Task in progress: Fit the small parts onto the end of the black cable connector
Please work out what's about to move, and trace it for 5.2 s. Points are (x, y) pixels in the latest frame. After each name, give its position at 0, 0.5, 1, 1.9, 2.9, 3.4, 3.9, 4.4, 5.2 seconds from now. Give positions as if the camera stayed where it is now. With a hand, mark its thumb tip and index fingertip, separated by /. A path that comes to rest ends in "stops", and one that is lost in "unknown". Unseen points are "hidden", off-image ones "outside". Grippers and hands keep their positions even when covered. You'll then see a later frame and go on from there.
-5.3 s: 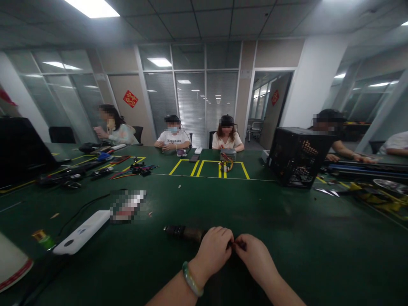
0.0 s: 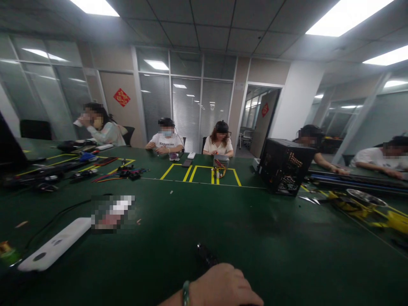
black corded electric screwdriver: (220, 274) (219, 274) (200, 250) (200, 250) (193, 243) (197, 245) stops
small brass-colored part: hidden hidden (250, 287) (250, 287) (236, 257) (237, 260) (235, 263) (230, 259) hidden
left hand: outside/(265, 305) outside/(261, 298) (225, 273)/(224, 242) (228, 262)/(232, 250) (219, 251)/(219, 235) (226, 258)/(226, 245) (223, 258)/(226, 253) (227, 259)/(229, 256) (228, 259)/(228, 259)

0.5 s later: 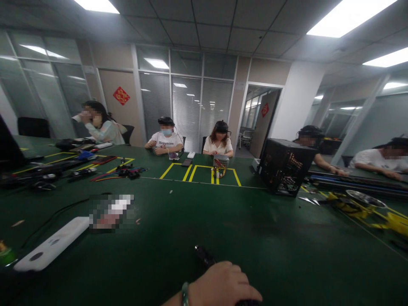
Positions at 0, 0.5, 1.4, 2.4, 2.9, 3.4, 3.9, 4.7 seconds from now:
black corded electric screwdriver: (219, 275) (200, 250) (200, 250) (192, 243) (197, 245) stops
small brass-colored part: hidden (253, 290) (253, 290) (237, 258) (238, 262) (237, 265) (232, 260) hidden
left hand: outside/(262, 299) (225, 274)/(224, 242) (228, 263)/(232, 251) (219, 251)/(219, 235) (226, 259)/(226, 245) (223, 259)/(227, 254) (227, 260)/(229, 256) (228, 259)/(228, 259)

